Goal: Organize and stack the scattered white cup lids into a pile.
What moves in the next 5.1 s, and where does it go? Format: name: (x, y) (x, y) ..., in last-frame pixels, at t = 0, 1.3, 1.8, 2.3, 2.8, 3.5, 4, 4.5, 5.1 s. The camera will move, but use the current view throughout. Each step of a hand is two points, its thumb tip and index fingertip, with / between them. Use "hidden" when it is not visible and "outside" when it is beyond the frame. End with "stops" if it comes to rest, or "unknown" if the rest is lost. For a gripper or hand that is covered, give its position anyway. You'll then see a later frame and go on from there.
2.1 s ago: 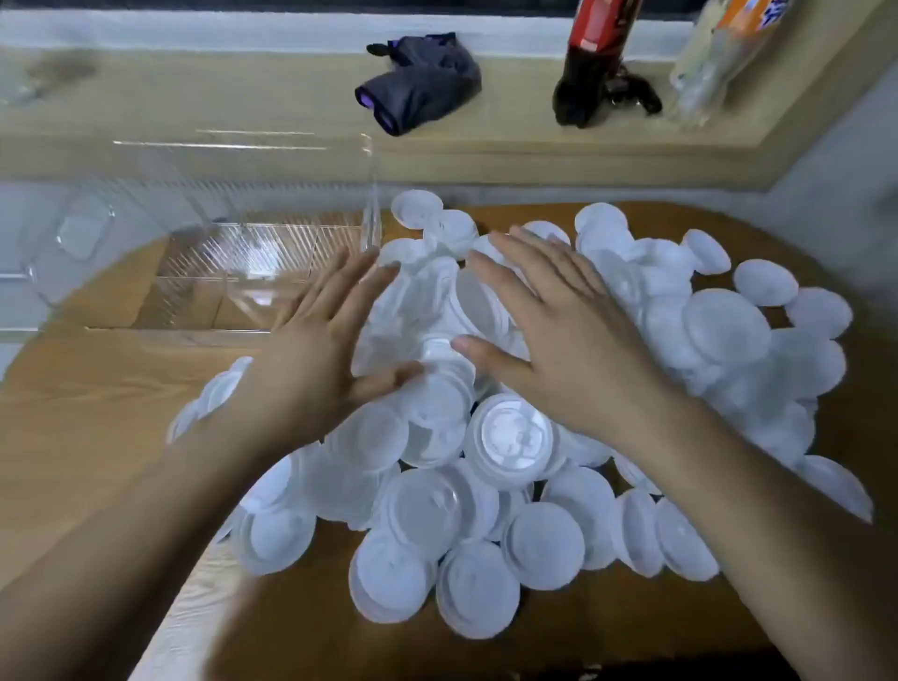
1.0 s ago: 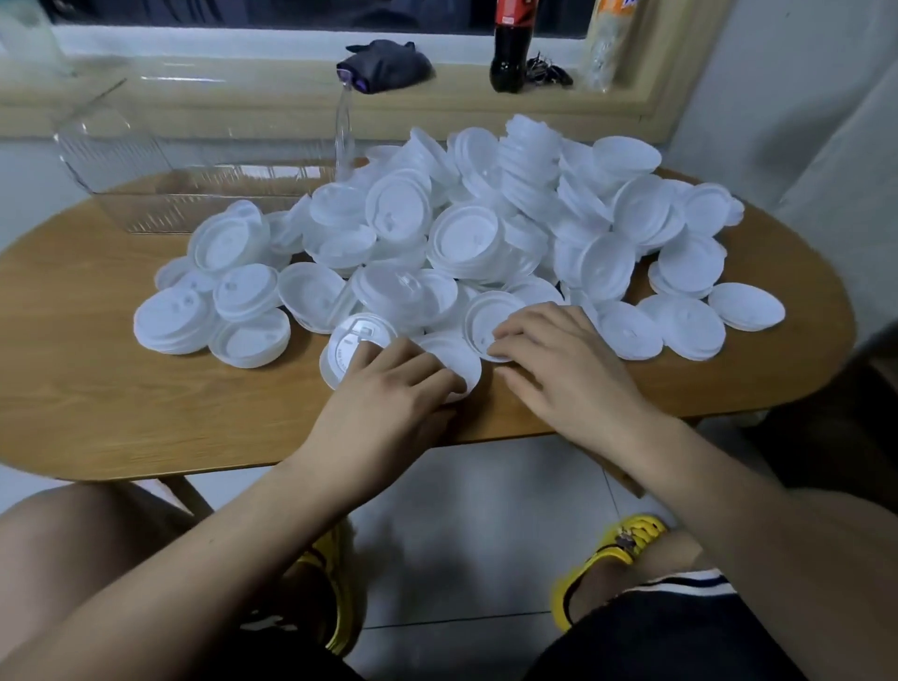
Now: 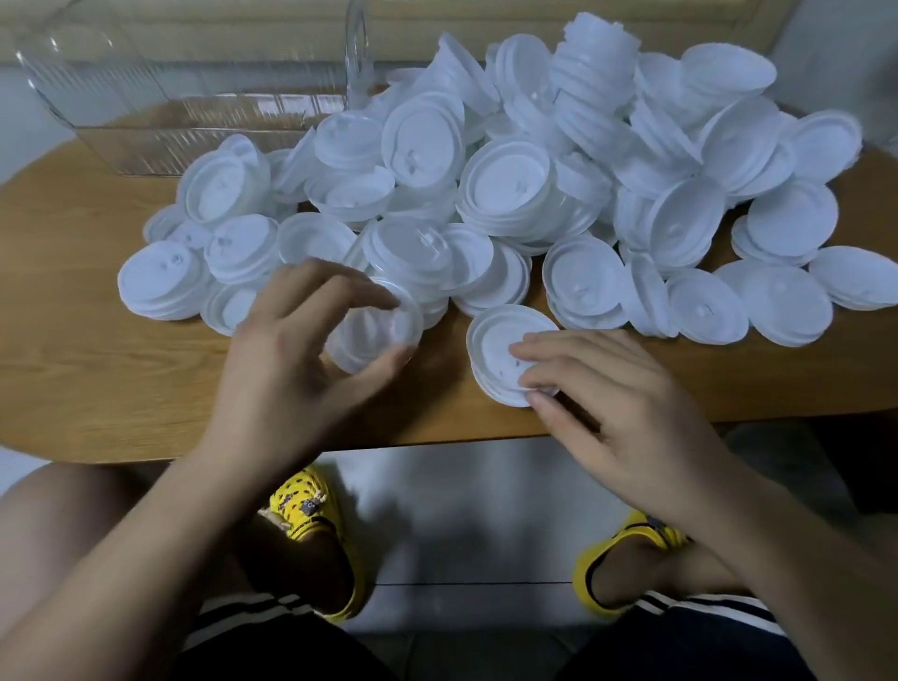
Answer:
white cup lid: (512, 348) (497, 362) hidden hidden hidden hidden hidden hidden hidden
white cup lid: (373, 326) (398, 314) (502, 355) (506, 361) hidden hidden hidden hidden hidden
white cup lid: (645, 295) (645, 295) (664, 297) (580, 286) (501, 343) (490, 351) (503, 354) (503, 354) hidden
white cup lid: (411, 250) (411, 250) (411, 250) (411, 250) (411, 250) (411, 250) (392, 286) (394, 297) (377, 271)
white cup lid: (584, 274) (584, 274) (584, 274) (584, 274) (584, 274) (584, 274) (564, 282) (559, 275) (504, 333)
left hand: (406, 342)/(383, 306) (421, 368)/(365, 248) (512, 415)/(493, 305) (524, 418)/(494, 307) (518, 406)/(466, 280) (514, 401)/(469, 298) (406, 318)/(383, 261) (419, 351)/(395, 256) (415, 314)/(357, 232)
right hand: (542, 389)/(533, 389) (579, 337)/(570, 326) (623, 321)/(647, 310) (603, 335)/(603, 335) (547, 378)/(527, 374) (524, 407)/(505, 388) (569, 328)/(569, 319) (578, 321)/(574, 323) (537, 386)/(536, 397)

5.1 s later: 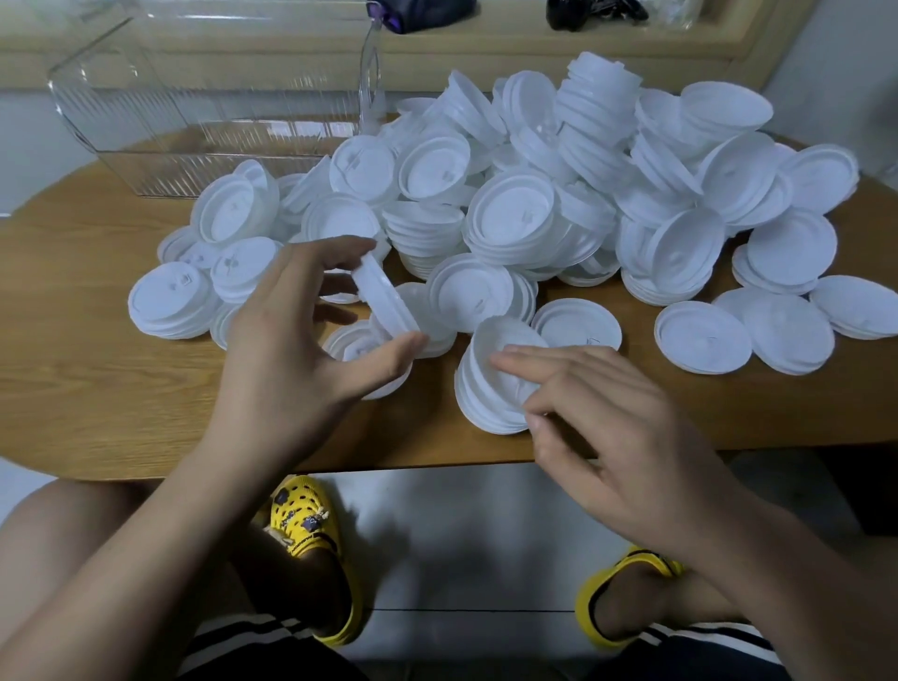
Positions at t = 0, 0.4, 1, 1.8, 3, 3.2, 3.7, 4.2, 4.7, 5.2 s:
white cup lid: (386, 298) (463, 335) (497, 364) (493, 373) hidden hidden hidden hidden hidden hidden
white cup lid: (508, 358) (490, 399) hidden hidden hidden hidden hidden hidden hidden hidden
white cup lid: (577, 327) (577, 327) (574, 331) (542, 330) (446, 365) (450, 368) (450, 368) hidden hidden hidden
white cup lid: (365, 358) (365, 358) (365, 358) (365, 358) (352, 354) (342, 353) (342, 314) (427, 361) hidden hidden
white cup lid: (471, 291) (471, 291) (471, 291) (471, 291) (471, 291) (471, 291) (458, 291) (470, 290) (441, 351) (436, 361)
left hand: (421, 338)/(366, 258) (477, 392)/(427, 288) (503, 413)/(487, 297) (520, 432)/(469, 286) (393, 411)/(363, 304) (379, 402)/(347, 305) (397, 377)/(354, 263) (478, 434)/(456, 285) (476, 439)/(417, 287) (451, 442)/(416, 307)
right hand: (540, 412)/(540, 423) (523, 419)/(524, 428) (580, 385)/(571, 365) (569, 379)/(559, 377) (459, 445)/(453, 412) (480, 400)/(463, 370) (509, 333)/(486, 314) (504, 311)/(499, 308) (476, 396)/(469, 399) (465, 417)/(438, 402)

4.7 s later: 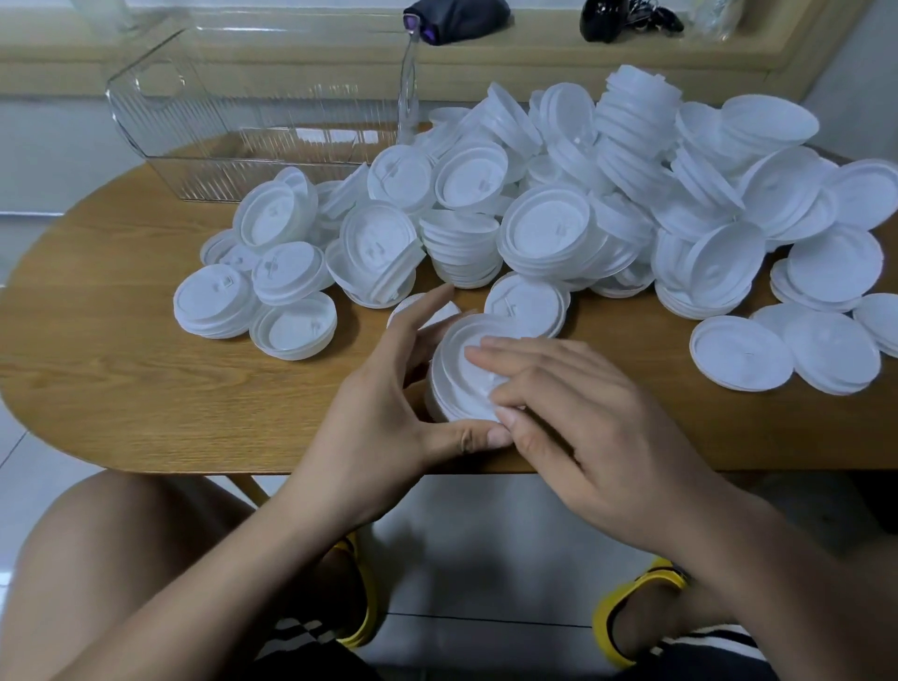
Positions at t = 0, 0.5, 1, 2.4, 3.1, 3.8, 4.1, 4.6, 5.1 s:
white cup lid: (480, 358) (474, 368) (484, 377) (484, 377) hidden hidden hidden hidden hidden
white cup lid: hidden hidden hidden (429, 270) (495, 372) (501, 363) hidden hidden hidden
white cup lid: (547, 223) (547, 223) (547, 223) (560, 205) (565, 257) (536, 321) (504, 353) (509, 366) (509, 366)
white cup lid: (525, 305) (525, 305) (525, 305) (525, 305) (525, 305) (525, 305) (525, 305) (525, 305) (577, 353)
left hand: (513, 447)/(456, 294) (486, 449)/(453, 314) (402, 328)/(399, 287) (455, 314)/(401, 233) (518, 440)/(484, 321) (527, 425)/(482, 302) (525, 427)/(479, 306) (508, 426)/(465, 298) (444, 369)/(415, 294)
right hand: (512, 404)/(505, 407) (500, 424)/(473, 408) (570, 307)/(549, 293) (603, 237)/(593, 240) (581, 306)/(577, 310) (576, 354)/(566, 359) (536, 398)/(524, 406) (560, 378)/(537, 356) (573, 402)/(568, 372)

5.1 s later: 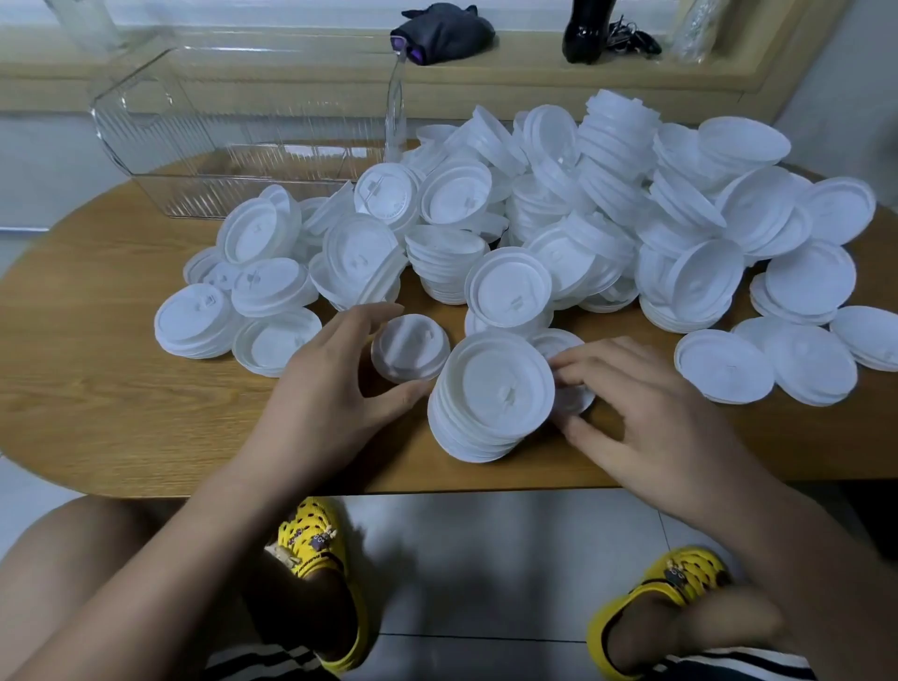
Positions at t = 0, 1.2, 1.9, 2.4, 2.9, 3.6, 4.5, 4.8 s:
white cup lid: (410, 348) (411, 320) (479, 360) (484, 374) (461, 373) hidden hidden hidden
white cup lid: (564, 369) (502, 370) hidden hidden hidden hidden hidden hidden
white cup lid: (508, 286) (508, 286) (508, 286) (499, 301) (476, 323) (447, 355) stops
white cup lid: hidden hidden hidden hidden hidden (490, 306) (488, 308) (511, 317)
white cup lid: (276, 341) (276, 341) (276, 341) (276, 341) (276, 341) (276, 341) (276, 340) (303, 338)
left hand: (432, 387)/(403, 312) (434, 364)/(392, 282) (491, 423)/(458, 304) (512, 430)/(473, 316) (493, 422)/(434, 294) (450, 414)/(399, 293) (299, 366)/(300, 340) (310, 370)/(314, 340)
right hand: (562, 417)/(556, 388) (525, 423)/(511, 423) (588, 357)/(569, 347) (535, 339)/(517, 321) (527, 367)/(513, 362) (510, 386)/(471, 362) (529, 356)/(502, 312) (547, 298)/(539, 284)

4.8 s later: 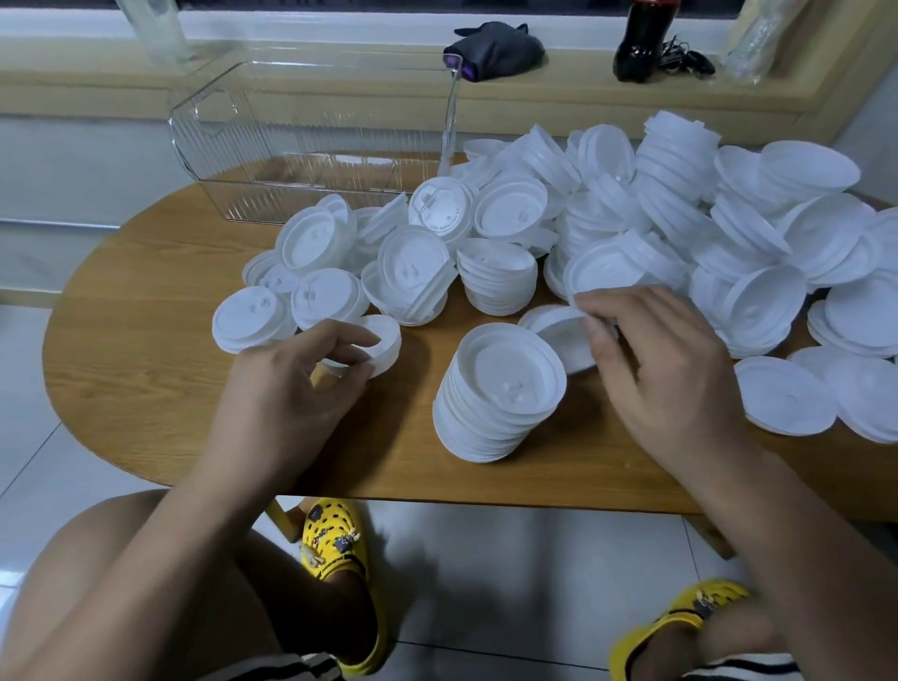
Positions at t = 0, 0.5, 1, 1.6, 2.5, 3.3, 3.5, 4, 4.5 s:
white cup lid: (568, 334) (623, 317) (522, 365) (522, 370) (522, 370) hidden hidden hidden hidden
white cup lid: (362, 344) (407, 359) (412, 360) (403, 357) (506, 330) hidden hidden hidden hidden
white cup lid: hidden (580, 402) (580, 402) (580, 402) (626, 345) (505, 339) (483, 343) (491, 343) (493, 346)
left hand: (363, 375)/(369, 346) (404, 392)/(401, 361) (418, 386)/(400, 329) (429, 402)/(395, 303) (520, 397)/(499, 255) (499, 422)/(470, 287) (482, 409)/(476, 310) (482, 407)/(470, 318) (393, 294)/(398, 267)
right hand: (603, 317)/(594, 303) (650, 292)/(647, 290) (547, 331)/(552, 345) (580, 322)/(574, 334) (598, 371)/(593, 322) (491, 385)/(465, 335) (471, 390)/(449, 339) (485, 390)/(461, 350) (548, 340)/(519, 297)

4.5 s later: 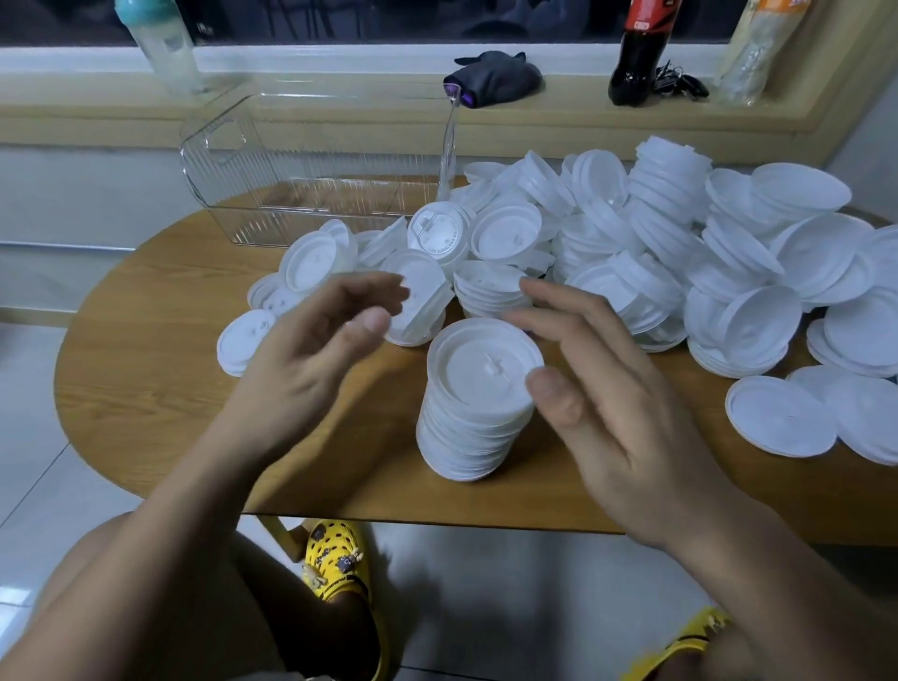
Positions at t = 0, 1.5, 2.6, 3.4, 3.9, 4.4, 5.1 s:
white cup lid: (492, 281) (484, 321) hidden hidden hidden hidden hidden
white cup lid: (414, 285) (390, 299) (492, 344) (467, 356) (461, 343) (461, 343) hidden
white cup lid: (312, 263) (312, 263) (312, 263) (316, 262) (306, 251) (346, 262) (446, 326)
white cup lid: hidden (494, 251) (494, 251) (494, 251) (494, 251) (478, 275) (476, 250)
left hand: (388, 319)/(394, 292) (357, 273)/(364, 271) (492, 286)/(504, 265) (345, 283)/(317, 230) (337, 264)/(296, 208) (371, 285)/(342, 211) (482, 388)/(452, 246)
right hand: (537, 365)/(510, 321) (546, 359)/(528, 364) (544, 372)/(533, 362) (474, 393)/(496, 400) (532, 322)/(510, 342) (450, 288)/(432, 279) (449, 281)/(469, 293)

